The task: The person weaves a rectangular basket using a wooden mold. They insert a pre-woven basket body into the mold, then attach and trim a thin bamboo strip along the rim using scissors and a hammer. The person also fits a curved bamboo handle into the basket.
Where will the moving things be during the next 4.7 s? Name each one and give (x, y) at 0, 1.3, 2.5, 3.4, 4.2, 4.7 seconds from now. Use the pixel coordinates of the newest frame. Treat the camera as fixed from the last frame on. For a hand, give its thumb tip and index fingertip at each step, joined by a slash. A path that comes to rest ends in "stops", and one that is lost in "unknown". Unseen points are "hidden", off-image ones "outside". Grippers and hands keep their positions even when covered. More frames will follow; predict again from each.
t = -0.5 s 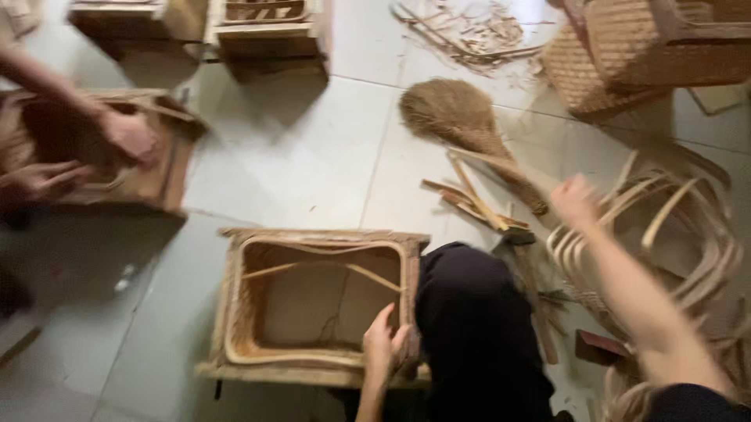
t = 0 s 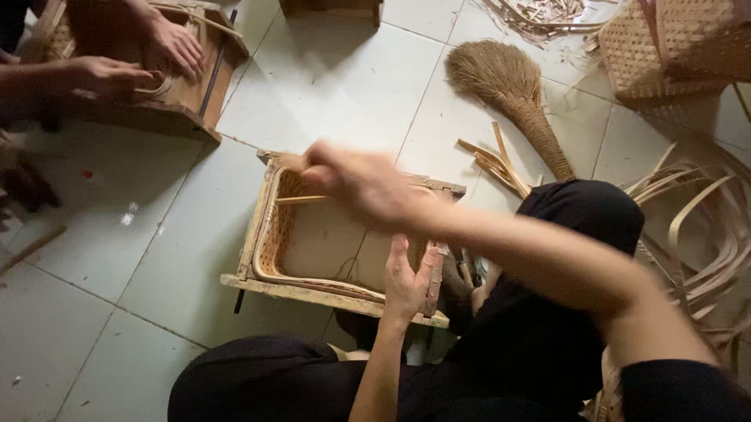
wooden mold with woven basket: (346, 240) (348, 228) (348, 228) (325, 183) (348, 215) (353, 206)
thin bamboo strip: hidden (335, 231) (348, 195) stops
hammer with wooden handle: (533, 224) (533, 224) (533, 224) (533, 224) (542, 252) (571, 241)
left hand: (431, 251)/(418, 226) (406, 248)/(400, 240) (346, 231)/(328, 227) (329, 256)/(329, 218) (380, 287)/(376, 245) (389, 274)/(380, 237)
right hand: (310, 177)/(311, 170) (300, 222)/(288, 213) (407, 264)/(416, 249) (584, 159)/(583, 146) (533, 263)/(553, 249) (559, 243)/(561, 253)

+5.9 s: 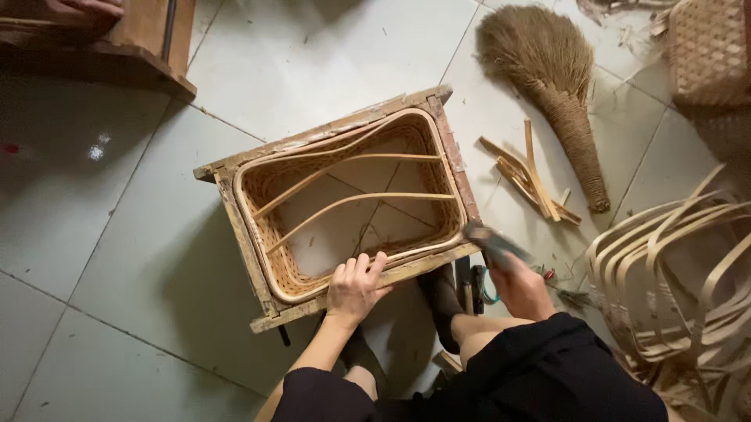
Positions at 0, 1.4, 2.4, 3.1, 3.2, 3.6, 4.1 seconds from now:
wooden mold with woven basket: (346, 209) (350, 206) (358, 196) (348, 208) stops
hammer with wooden handle: (499, 252) (460, 142) (262, 161) (540, 222) (540, 233) (541, 253) (541, 253)
left hand: (387, 290)/(382, 255) (388, 287)/(379, 255) (391, 281)/(380, 247) (378, 267)/(377, 254) stops
right hand: (496, 269)/(499, 252) (458, 152)/(469, 153) (289, 171)/(281, 159) (532, 237)/(551, 223) (531, 246)/(547, 232) (464, 265)/(469, 254) (452, 274)/(463, 259)

